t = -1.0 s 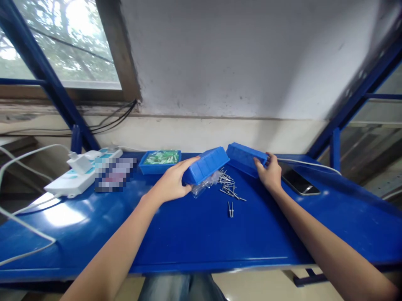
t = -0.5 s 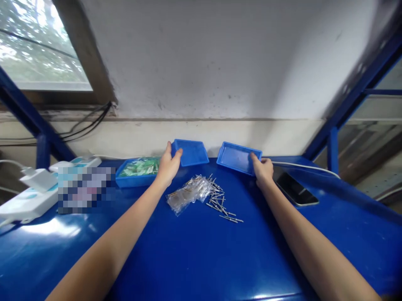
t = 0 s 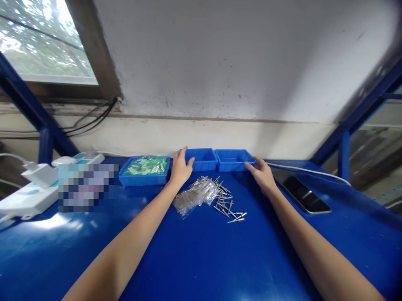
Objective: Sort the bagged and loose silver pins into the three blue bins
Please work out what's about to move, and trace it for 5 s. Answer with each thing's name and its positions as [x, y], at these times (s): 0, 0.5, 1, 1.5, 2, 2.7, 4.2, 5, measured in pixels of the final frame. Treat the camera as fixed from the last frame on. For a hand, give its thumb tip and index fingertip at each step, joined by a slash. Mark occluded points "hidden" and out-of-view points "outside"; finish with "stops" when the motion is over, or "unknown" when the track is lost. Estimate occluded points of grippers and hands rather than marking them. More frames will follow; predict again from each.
blue plastic bin: [145, 171] [145, 171] [145, 171] [143, 173] [132, 184] [165, 215] hidden [131, 180]
left hand: [192, 158]/[188, 148] [197, 159]/[198, 163] [185, 157]/[183, 146] [138, 185]/[132, 153] [149, 198]/[154, 158] [163, 229]/[182, 188] unknown
right hand: [246, 162]/[253, 157] [238, 164]/[252, 157] [238, 168]/[254, 156] [241, 169]/[253, 159] [195, 193]/[205, 164] [178, 217]/[174, 199] [173, 245]/[170, 209] [171, 241]/[160, 219]

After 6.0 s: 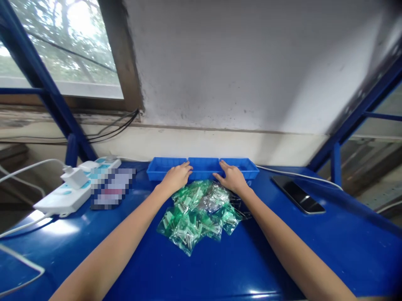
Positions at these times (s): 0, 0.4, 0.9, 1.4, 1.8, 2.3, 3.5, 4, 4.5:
green bag of pins: [186, 237] [186, 237] [186, 237] [178, 251] [204, 197] hidden [166, 183] hidden hidden
green bag of pins: hidden hidden hidden hidden hidden hidden [208, 184] [182, 182] [157, 181]
left hand: [191, 172]/[194, 169] [188, 183]/[191, 178] [189, 188]/[191, 182] [188, 178]/[191, 174] [204, 188]/[209, 189] [170, 174]/[172, 170] [199, 189]/[201, 194] [174, 182]/[174, 179] [181, 205]/[183, 207]
right hand: [215, 173]/[219, 162] [216, 185]/[220, 171] [207, 196]/[208, 179] [180, 261]/[168, 244] [209, 203]/[205, 210] [205, 198]/[203, 191] [212, 193]/[211, 182] [203, 200]/[198, 194] [202, 203]/[200, 207]

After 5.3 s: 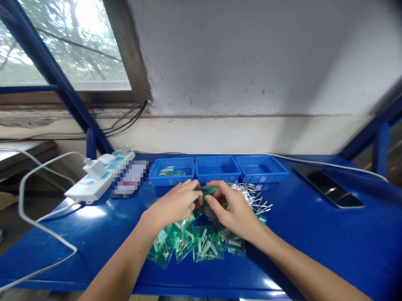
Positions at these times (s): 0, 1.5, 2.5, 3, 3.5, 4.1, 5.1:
green bag of pins: hidden hidden [211, 185] [243, 154] hidden hidden hidden
green bag of pins: hidden hidden hidden hidden [198, 194] [204, 182] hidden
left hand: [192, 201]/[198, 206] [206, 178]/[212, 185] [204, 177]/[208, 192] [204, 187]/[211, 181] [188, 191]/[191, 192] [193, 178]/[203, 174] [184, 190]/[184, 186]
right hand: [209, 198]/[206, 188] [230, 186]/[223, 186] [220, 190]/[213, 184] [255, 153]/[247, 147] [203, 186]/[200, 181] [211, 174]/[204, 183] [196, 188]/[195, 183]

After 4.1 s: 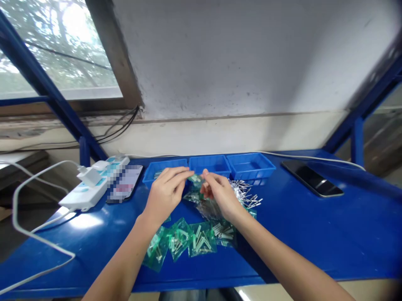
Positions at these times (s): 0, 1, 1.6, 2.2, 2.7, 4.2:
green bag of pins: hidden [183, 187] [263, 104] hidden hidden hidden
green bag of pins: hidden [161, 217] [161, 217] [175, 194] [245, 124] hidden
green bag of pins: [179, 240] [179, 240] [179, 240] [179, 240] [179, 240] [156, 162]
left hand: [185, 178]/[194, 174] [178, 191]/[178, 187] [161, 187]/[162, 184] [166, 196]/[167, 199] [166, 219]/[174, 204] [155, 169]/[155, 162]
right hand: [202, 174]/[197, 183] [189, 187]/[189, 183] [248, 133]/[247, 123] [187, 186]/[184, 191] [243, 141]/[242, 135] [201, 195]/[193, 190]

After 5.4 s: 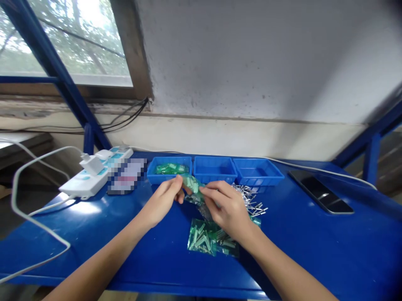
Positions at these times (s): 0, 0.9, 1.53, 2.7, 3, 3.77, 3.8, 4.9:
green bag of pins: [202, 237] [196, 222] [201, 190] hidden hidden hidden hidden hidden
green bag of pins: hidden hidden hidden [204, 192] [199, 192] [226, 141] [230, 135] hidden
green bag of pins: hidden hidden hidden hidden hidden [189, 197] [189, 197] [184, 185]
left hand: [186, 179]/[192, 191] [179, 181]/[175, 175] [188, 178]/[194, 187] [176, 170]/[174, 163] [193, 183]/[194, 198] [175, 175]/[175, 162] [173, 174]/[173, 164] [185, 183]/[189, 180]
right hand: [207, 195]/[199, 193] [194, 222]/[188, 208] [208, 197]/[203, 203] [207, 191]/[204, 182] [208, 186]/[203, 187] [229, 155]/[225, 155] [227, 152]/[222, 150] [193, 191]/[180, 188]

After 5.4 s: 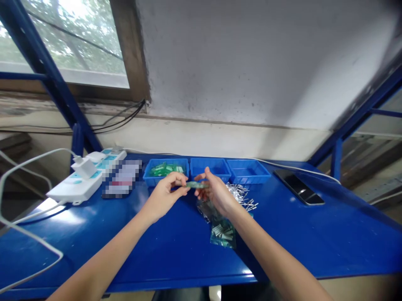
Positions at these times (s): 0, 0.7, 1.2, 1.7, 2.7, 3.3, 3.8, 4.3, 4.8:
green bag of pins: [195, 184] [178, 163] hidden hidden hidden hidden hidden hidden hidden
green bag of pins: hidden hidden [197, 182] [188, 173] hidden hidden hidden hidden hidden
green bag of pins: hidden hidden hidden hidden [196, 183] [180, 169] hidden hidden hidden
clear bag of pins: hidden hidden hidden hidden hidden [206, 203] [214, 207] [205, 179] [259, 150]
left hand: [189, 186]/[184, 187] [206, 203]/[208, 190] [192, 188]/[197, 187] [186, 174]/[189, 178] [193, 182]/[195, 176] [178, 167]/[180, 167] [218, 211]/[215, 198] [195, 184]/[200, 184] [199, 199]/[200, 192]
right hand: [201, 170]/[196, 179] [190, 162]/[188, 156] [202, 175]/[204, 175] [201, 189]/[192, 187] [203, 189]/[194, 185] [212, 177]/[206, 177] [223, 171]/[216, 171] [208, 176]/[203, 183] [250, 163]/[250, 156]

